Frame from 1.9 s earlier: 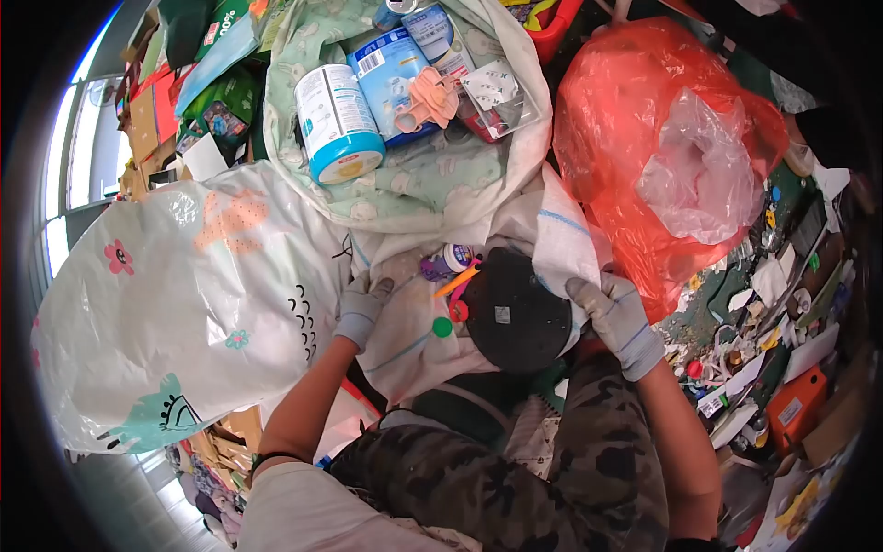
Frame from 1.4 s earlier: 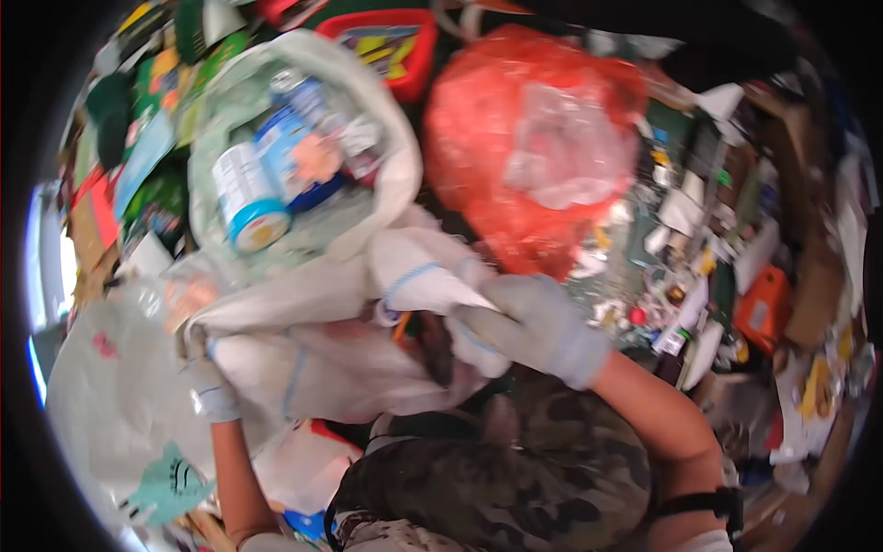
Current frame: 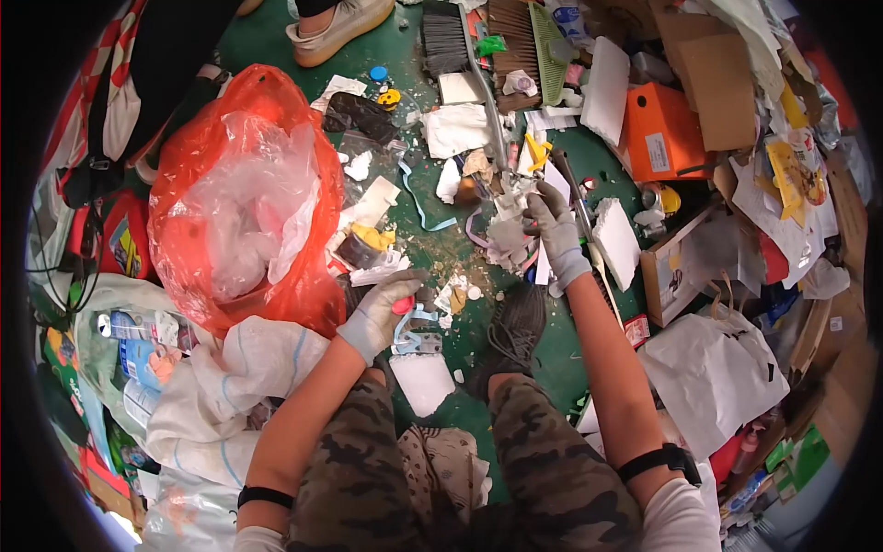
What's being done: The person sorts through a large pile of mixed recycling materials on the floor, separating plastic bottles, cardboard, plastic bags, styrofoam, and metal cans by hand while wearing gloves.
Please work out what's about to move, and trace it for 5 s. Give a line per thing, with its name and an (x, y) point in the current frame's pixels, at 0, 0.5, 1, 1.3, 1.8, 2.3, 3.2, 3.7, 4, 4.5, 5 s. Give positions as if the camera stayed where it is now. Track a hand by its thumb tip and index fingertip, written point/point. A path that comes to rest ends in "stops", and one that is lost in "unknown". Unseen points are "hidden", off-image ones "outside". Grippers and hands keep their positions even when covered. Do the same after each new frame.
small gold cap: (492, 203) (417, 177) stops
long white paper strip: (556, 186) (474, 232) (388, 251) (396, 237) stops
red bottle cap: (403, 304) (416, 305) (407, 313) (402, 317) (394, 324) (402, 326) (398, 320) (398, 317) (398, 314) hidden hidden
blue bottle cap: hidden (534, 277) (534, 277) (534, 277) (534, 277) (492, 287) (415, 304) (390, 322) (393, 321) stops
green plastic stick: hidden (554, 251) (554, 251) (554, 251) (554, 251) (554, 251) (554, 251) (554, 251) (529, 250) (512, 237) (358, 298)
pink plastic ribbon: hidden hidden hidden hidden hidden hidden hidden (519, 241) (519, 241) (469, 252) (399, 269)
left hand: (416, 278)/(425, 274) (429, 273)/(434, 272) (388, 252)/(355, 230) (409, 259)/(410, 269) (405, 287)/(425, 300) (389, 286)/(419, 306) (387, 283)/(411, 294) (388, 288)/(407, 299) (392, 291)/(409, 298) stops
right hand: (524, 209)/(538, 194) (475, 282)/(480, 260) (502, 265)/(507, 243) (484, 290)/(491, 255) (480, 294)/(474, 278) (489, 270)/(498, 253) (463, 299)/(465, 262) (552, 300)/(551, 286) (548, 255)/(546, 236) (523, 255)/(527, 239) (406, 326)/(401, 287)

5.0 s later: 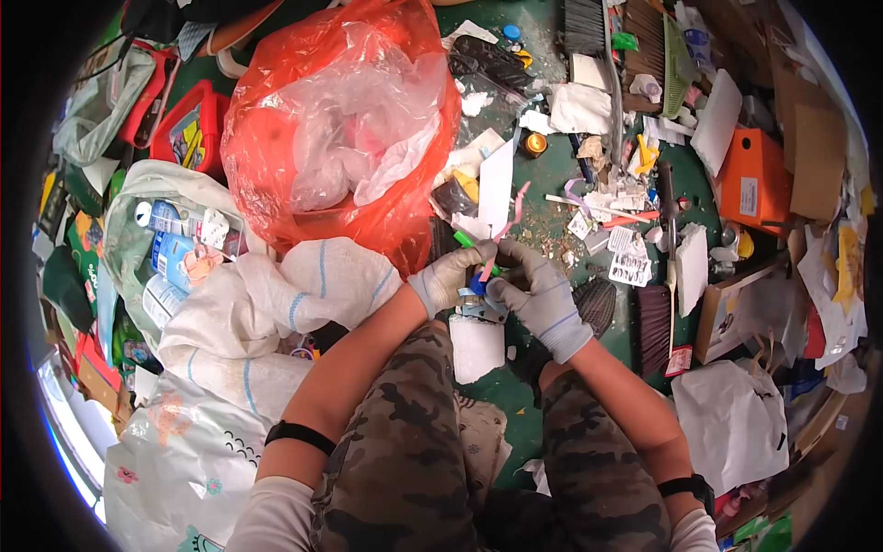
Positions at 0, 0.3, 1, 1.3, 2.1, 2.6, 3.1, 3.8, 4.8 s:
blue bottle cap: (479, 283) (472, 275) hidden hidden hidden (325, 352) stops
green plastic stick: (469, 244) (465, 247) (302, 347) hidden hidden (339, 335) stops
pink plastic ribbon: (508, 228) (466, 206) stops
orange and white plastic sticks: (624, 217) (624, 217) (624, 217) (613, 213) (489, 237) (483, 264) (470, 274) (475, 281) (515, 279)
yellow plastic clip: (644, 155) (644, 155) (644, 155) (644, 155) (645, 155) (616, 202) (561, 190) stops
small white bottle: hidden hidden hidden hidden hidden (578, 210) (537, 224) (491, 280) (501, 283)
left hand: (489, 241)/(508, 254) (468, 231)/(493, 243) (284, 364)/(270, 339) (471, 298)/(480, 273) (510, 225)/(515, 218) (505, 256)/(513, 243) (490, 254)/(496, 245) (500, 254)/(500, 260) (508, 259)/(525, 251)
right hand: (498, 288)/(502, 247) (497, 296)/(505, 247) (639, 236)/(641, 213) (626, 238)/(632, 228) (635, 166)/(656, 147) (611, 219)/(610, 202) (549, 240)/(566, 213) (568, 219)/(567, 199) (548, 279)/(546, 256)

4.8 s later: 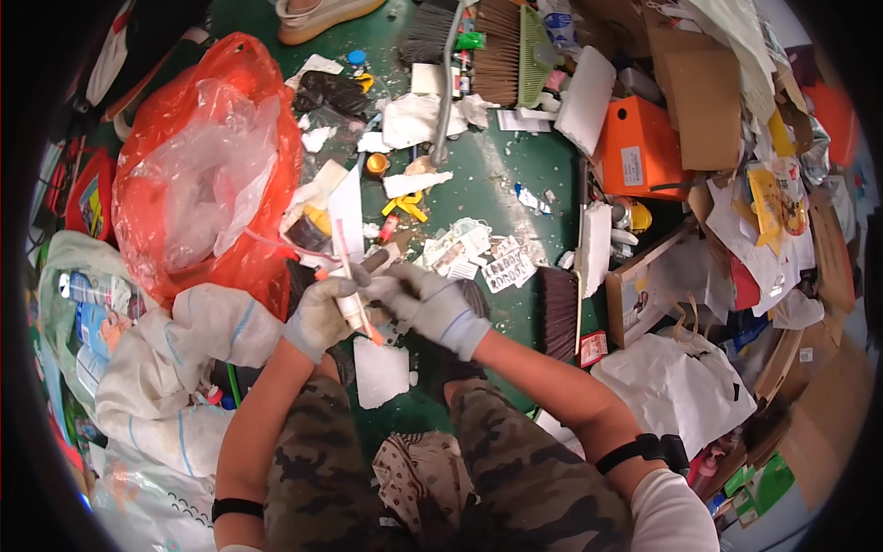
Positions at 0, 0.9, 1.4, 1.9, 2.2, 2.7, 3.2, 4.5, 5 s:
orange and white plastic sticks: (352, 304) (339, 310) (343, 307) (304, 328) (231, 362) (202, 393) (204, 410) stops
white styrofoam slab: (595, 247) (598, 258) (507, 247) stops
clear plastic cup: hidden hidden (564, 241) (330, 293) (249, 349) hidden hidden hidden hidden
dark blue pen: (428, 167) (428, 167) (428, 167) (428, 167) (428, 167) (428, 167) (428, 167) (394, 233) (316, 308)
left hand: (345, 285)/(363, 274) (352, 284)/(360, 279) (365, 285)/(375, 263) (309, 303)/(332, 263) (213, 363)/(231, 302) (200, 394)/(173, 361) (235, 355)/(222, 337) (311, 260)/(334, 259) (311, 277)/(320, 270)
right hand: (394, 297)/(391, 275) (613, 263)/(627, 242) (541, 259)/(566, 231) (384, 314)/(382, 235) (351, 348)/(342, 324) (385, 333)/(371, 310) (436, 201)/(428, 182) (378, 249)/(391, 236) (367, 126)/(368, 109)

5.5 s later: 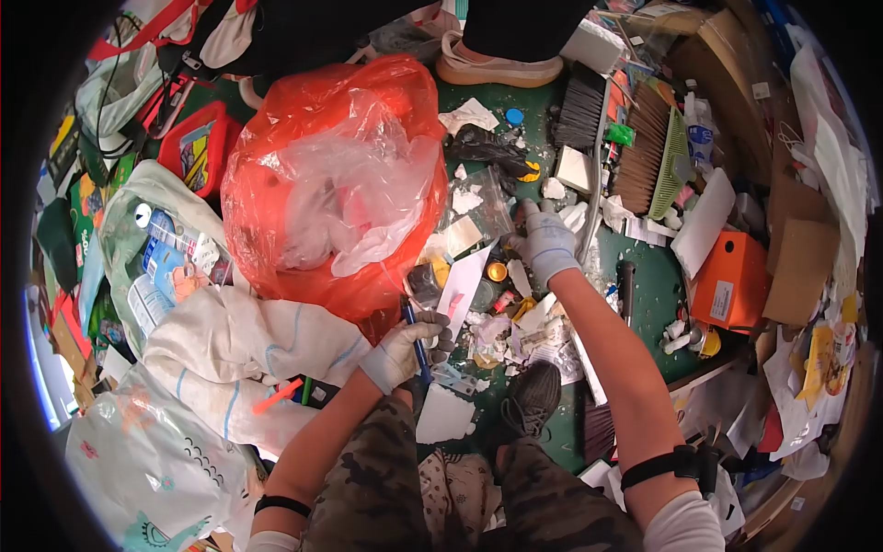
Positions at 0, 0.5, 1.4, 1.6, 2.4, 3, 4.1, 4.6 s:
dark blue pen: (417, 341) (420, 341) (328, 310) (337, 319) (290, 305) (377, 334) (369, 309) (213, 400)
clear plastic cup with yellow piece: (428, 280) (428, 280) (333, 283) (339, 287) (286, 278) (392, 329) (381, 315) (233, 410)
small white box with red label: (574, 168) (574, 168) (574, 168) (574, 168) (574, 168) (574, 168) (574, 168) (543, 187)
crumpled black plastic bag: (488, 149) (488, 149) (488, 149) (488, 149) (488, 149) (540, 200) (478, 280) (478, 280)
red plastic bag filled with clear plastic: (335, 190) (335, 190) (335, 190) (335, 190) (304, 180) stops
yellow smiley toy: (530, 171) (530, 171) (530, 171) (530, 171) (530, 171) (530, 171) (530, 171) (511, 163)
left hand: (436, 327)/(442, 320) (439, 324)/(444, 317) (322, 274)/(331, 272) (322, 275)/(334, 268) (267, 262)/(277, 260) (379, 317)/(386, 289) (352, 304)/(390, 304) (212, 390)/(219, 379)
right hand: (515, 240)/(528, 206) (517, 295)/(529, 251) (477, 317)/(461, 288) (433, 277)/(414, 255) (428, 169)/(416, 140) (517, 265)/(519, 226) (392, 372)/(370, 332) (511, 250)/(524, 210)

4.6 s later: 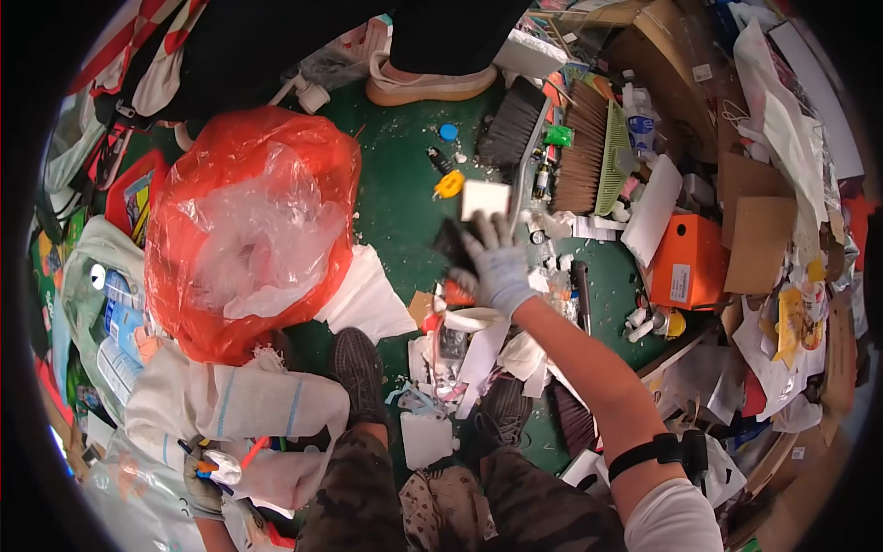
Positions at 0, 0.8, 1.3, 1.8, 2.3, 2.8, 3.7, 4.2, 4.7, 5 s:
hand broom with dark maroon bristles: (575, 393) (575, 393) (575, 393) (575, 393) (575, 393) (575, 393) (575, 393) (575, 393) (575, 393) (553, 406)
gray hand brush with black bristles: (520, 138) (482, 207) (524, 251) (552, 159) (524, 155) stops
dark blue pen: (197, 460) (222, 451) stops
small white box with red label: (484, 201) (410, 250) (414, 309) (379, 305) (378, 349) (273, 449) (414, 386) (726, 477) hidden hidden
yellow smiley toy: (448, 184) (381, 220) stops
left hand: (195, 450)/(199, 437) (410, 283)/(401, 230) (411, 335)/(401, 285) (401, 337)/(355, 284) (391, 373)/(363, 325) (295, 484)/(252, 414) (426, 427)/(389, 344) (391, 383)/(385, 351) (397, 380)/(393, 354) (396, 377)/(393, 356)
right hand: (459, 270)/(467, 228) (506, 259)/(518, 221) (584, 306)/(572, 275) (568, 229)/(581, 194) (497, 283)/(499, 264) (322, 425)/(292, 396) (427, 422)/(422, 371) (715, 477)/(720, 476) (586, 436)/(626, 404) (571, 404)/(586, 395)

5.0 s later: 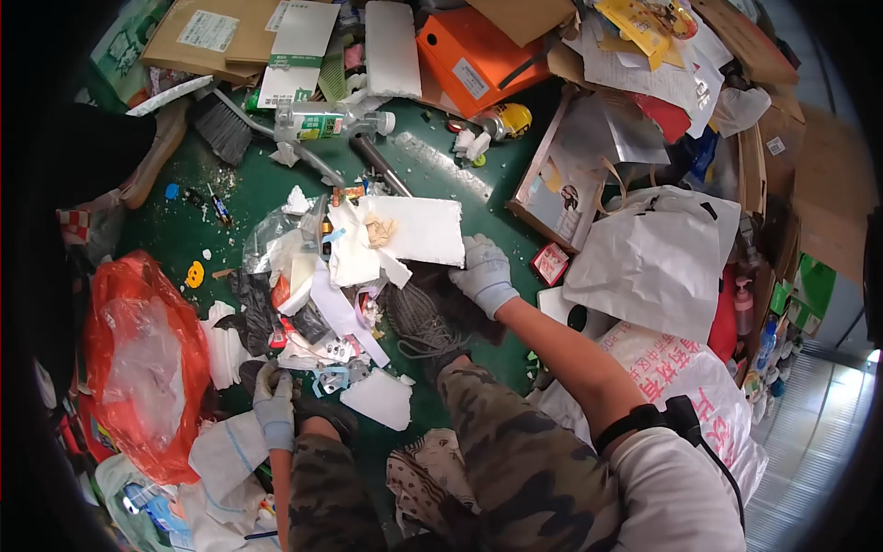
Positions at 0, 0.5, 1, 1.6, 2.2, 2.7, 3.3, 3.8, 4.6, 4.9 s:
white styrofoam slab: (411, 229) (411, 229) (411, 229) (411, 229) (405, 171) (399, 221) (392, 237) (346, 262) (107, 339) (211, 167)
hand broom with dark maroon bristles: (453, 283) (453, 156) (453, 156) (453, 156) (453, 156) (453, 156) (453, 156) (453, 156) hidden hidden
small red card box: (550, 262) (545, 248) (563, 244) hidden hidden hidden hidden hidden hidden hidden
crumpled black plastic bag: (254, 309) (254, 309) (254, 309) (254, 309) (254, 309) (251, 304) (306, 309) (327, 338) (137, 420) (142, 432)
bunch of paper and plastic scraps: (320, 269) (320, 269) (320, 269) (320, 269) (320, 269) (315, 279) (330, 279) (340, 329) (140, 385) (153, 392)
left hand: (285, 375)/(276, 361) (283, 373)/(277, 361) (284, 365)/(278, 356) (275, 366)/(274, 359) (249, 368)/(236, 358) (271, 316)/(224, 309) (289, 280)/(249, 288) (308, 286)/(292, 277) (116, 394)/(107, 402) (112, 420)/(110, 422)
right hand: (453, 270)/(460, 250) (522, 239)/(546, 218) (561, 255)/(566, 227) (600, 173)/(600, 120) (407, 169)/(401, 137) (388, 229)/(393, 186) (371, 256)/(382, 220) (328, 309)/(324, 307) (107, 367)/(110, 348) (210, 204)/(205, 178)

